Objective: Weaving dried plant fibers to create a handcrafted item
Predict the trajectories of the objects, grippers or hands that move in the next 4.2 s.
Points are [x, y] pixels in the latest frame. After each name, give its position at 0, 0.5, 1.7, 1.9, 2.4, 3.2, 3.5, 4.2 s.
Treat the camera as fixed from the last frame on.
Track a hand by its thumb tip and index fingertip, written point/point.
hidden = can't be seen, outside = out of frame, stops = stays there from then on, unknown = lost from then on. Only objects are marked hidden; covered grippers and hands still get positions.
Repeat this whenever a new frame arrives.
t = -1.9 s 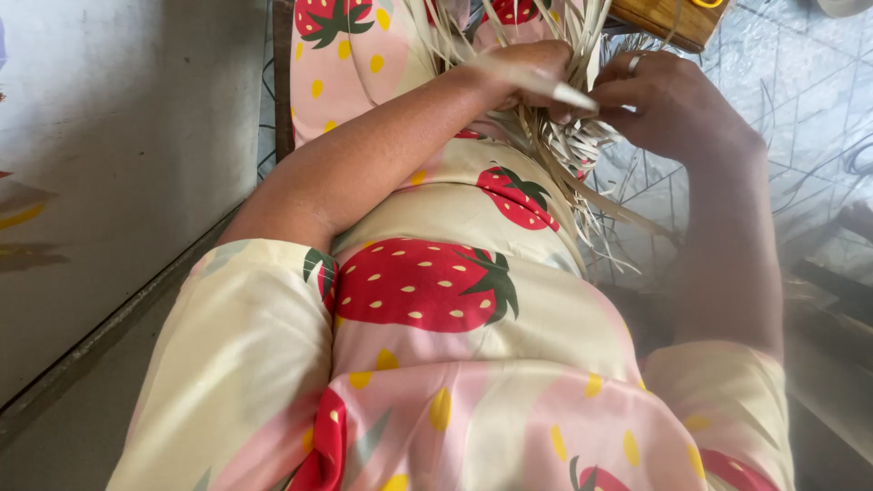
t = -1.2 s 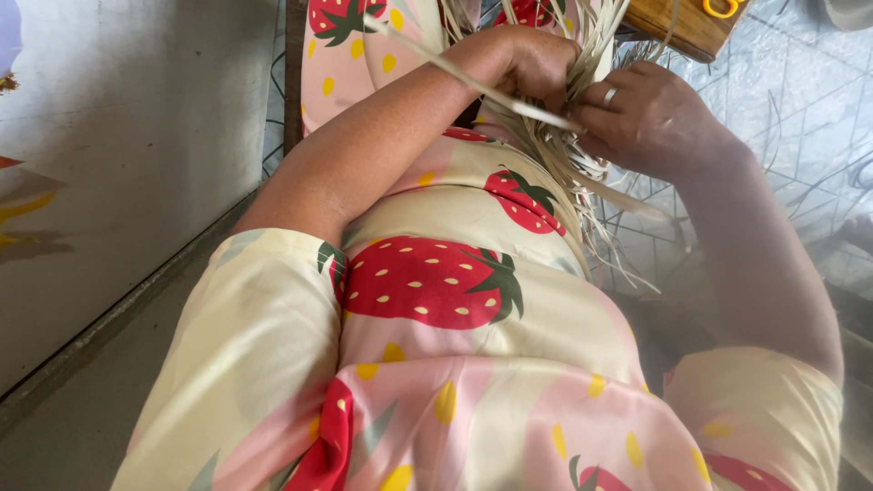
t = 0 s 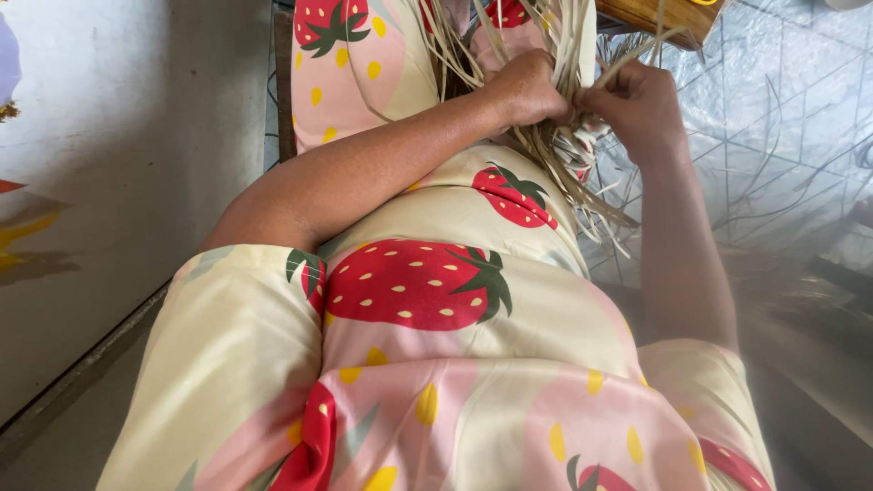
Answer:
woven piece of dried palm strips: [567, 120] [575, 98] [572, 79] [577, 90] [571, 117] [560, 108] [547, 119] [553, 117]
left hand: [565, 121]/[553, 98] [575, 86]/[569, 81] [507, 127]/[534, 59] [502, 127]/[533, 68] [526, 147]/[568, 110] [571, 131]/[567, 107] [539, 125]/[550, 116] [538, 119]/[547, 108]
right hand: [585, 99]/[593, 97] [603, 103]/[624, 63] [604, 82]/[622, 62] [610, 102]/[630, 82] [602, 142]/[639, 107] [534, 141]/[544, 135] [565, 141]/[570, 136] [544, 148]/[545, 139]

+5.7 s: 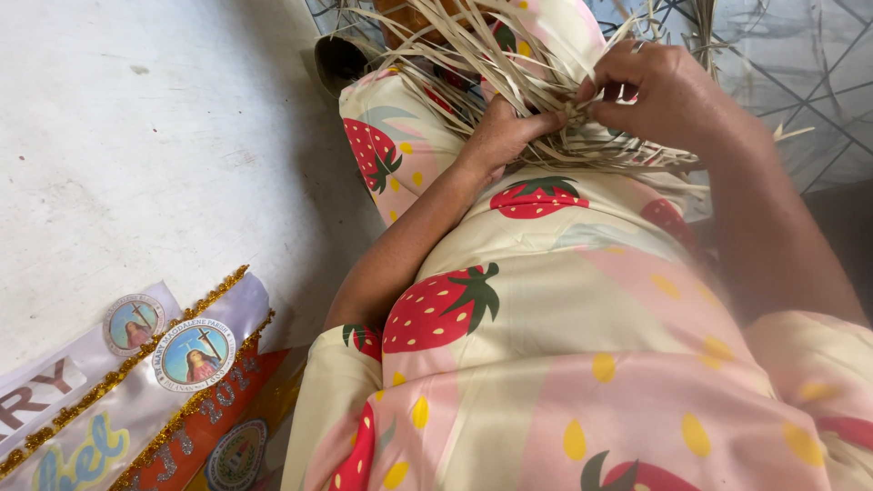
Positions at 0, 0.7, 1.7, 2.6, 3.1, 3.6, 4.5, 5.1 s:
woven piece of dried palm strips: [573, 120] [571, 119] [568, 118] [561, 113] [556, 119] [544, 107] [561, 113] [555, 112]
left hand: [558, 121]/[561, 101] [554, 125]/[559, 101] [549, 115]/[559, 105] [557, 125]/[559, 103] [543, 137]/[545, 88] [550, 130]/[546, 103] [551, 127]/[556, 107] [552, 126]/[554, 103]
right hand: [602, 112]/[587, 97] [588, 93]/[591, 80] [575, 95]/[578, 89] [575, 130]/[572, 87] [580, 127]/[569, 79] [552, 115]/[553, 87] [602, 135]/[589, 121] [565, 102]/[562, 91]

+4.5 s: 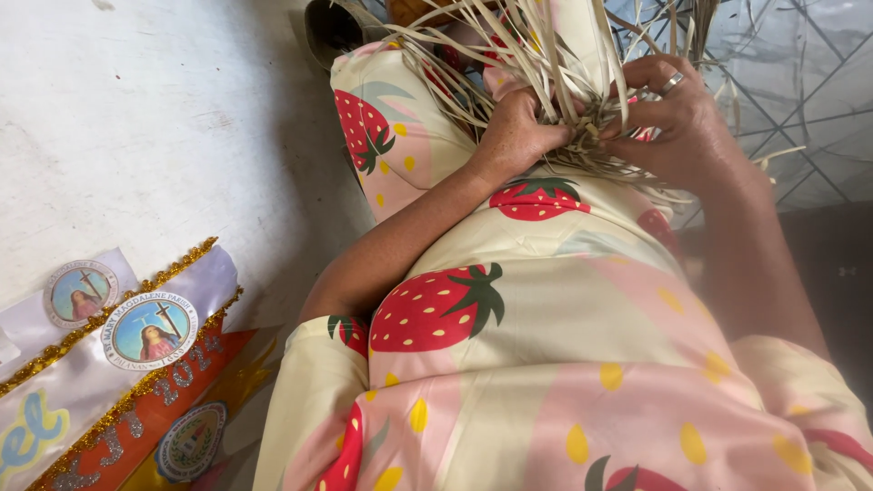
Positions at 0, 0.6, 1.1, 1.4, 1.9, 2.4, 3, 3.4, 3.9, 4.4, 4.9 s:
left hand: [568, 133]/[575, 113] [569, 132]/[573, 109] [572, 118]/[573, 109] [566, 106]/[570, 107] [566, 107]/[568, 108] [568, 116]/[573, 105] [560, 124]/[564, 111] stops
right hand: [616, 148]/[607, 132] [586, 109]/[585, 98] [599, 74]/[614, 62] [589, 131]/[605, 132] [623, 114]/[626, 112] [587, 138]/[582, 127] [589, 124]/[594, 107] [590, 130]/[592, 109] [581, 134]/[586, 109] [599, 122]/[594, 111] [600, 125]/[610, 122]

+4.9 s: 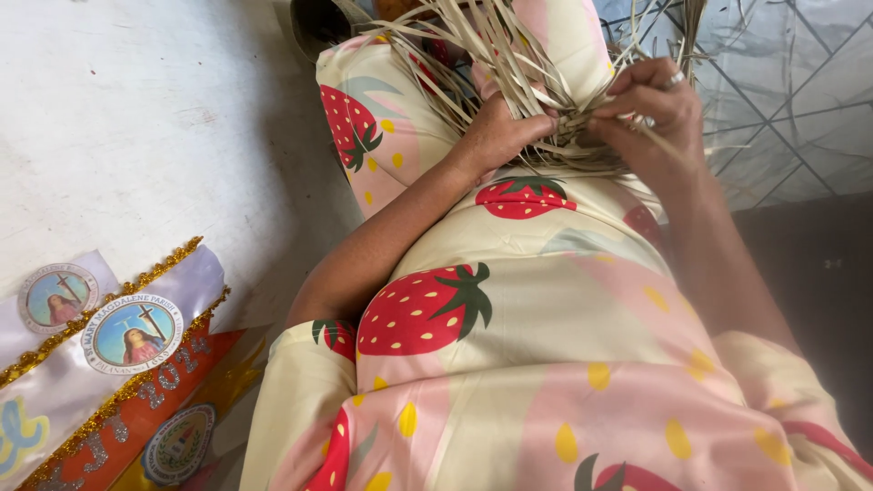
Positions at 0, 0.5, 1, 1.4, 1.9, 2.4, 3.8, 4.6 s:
left hand: [547, 123]/[553, 115] [551, 128]/[554, 123] [551, 136]/[560, 121] [549, 139]/[551, 117] [549, 133]/[550, 108] [549, 130]/[550, 109] [539, 149]/[553, 116] [543, 135]/[555, 105]
right hand: [590, 122]/[600, 119] [602, 140]/[598, 130] [576, 129]/[571, 118] [567, 120]/[577, 111] [559, 125]/[590, 116] [590, 122]/[592, 114] [560, 84]/[560, 77] [601, 206]/[590, 194]

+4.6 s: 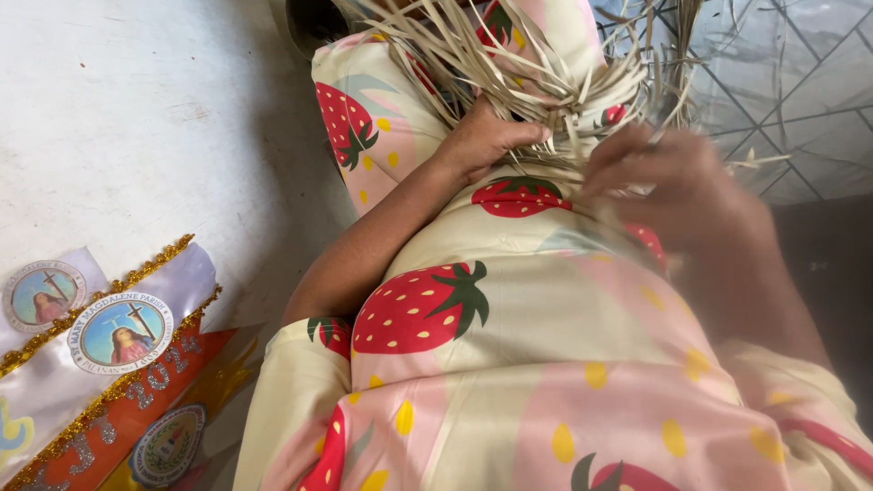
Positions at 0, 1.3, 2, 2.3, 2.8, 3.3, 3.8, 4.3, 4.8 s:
woven piece of dried palm strips: [573, 120] [554, 130] [547, 131] [561, 138] [562, 133] [565, 112] [570, 120] stops
left hand: [542, 136]/[554, 107] [545, 149]/[553, 126] [550, 162]/[554, 142] [543, 155]/[557, 142] [548, 156]/[547, 146] [547, 116]/[551, 90] [551, 156]/[555, 145] [564, 166]/[549, 173] [555, 176]/[539, 183]
right hand: [600, 208]/[590, 195] [596, 129]/[582, 131] [572, 155]/[579, 150] [581, 142]/[575, 139] [591, 144]/[581, 145] [580, 108]/[584, 110] [588, 134]/[593, 130] [586, 143]/[595, 161] [587, 149]/[600, 168]

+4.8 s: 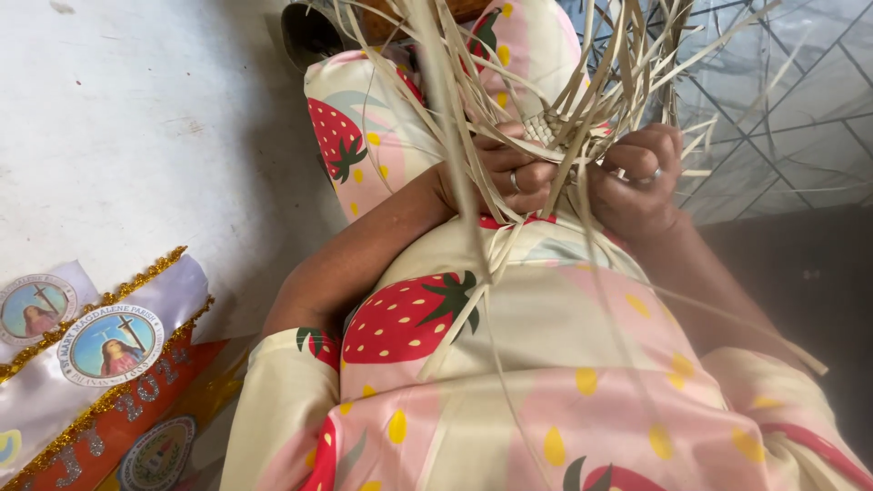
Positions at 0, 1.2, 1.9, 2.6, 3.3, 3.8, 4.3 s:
woven piece of dried palm strips: [565, 136] [573, 132] [580, 143] [572, 143] [577, 116] [578, 106] [579, 113]
left hand: [547, 186]/[532, 193] [558, 138]/[558, 137] [566, 147]/[551, 126] [562, 159]/[566, 144] [572, 115]/[560, 111] [577, 106]/[568, 113] [571, 116]/[571, 119]
right hand: [577, 160]/[591, 178] [571, 163]/[573, 158] [611, 152]/[606, 148] [613, 165]/[591, 152] [621, 110]/[604, 98] [602, 101]/[597, 94] [600, 112]/[598, 106]

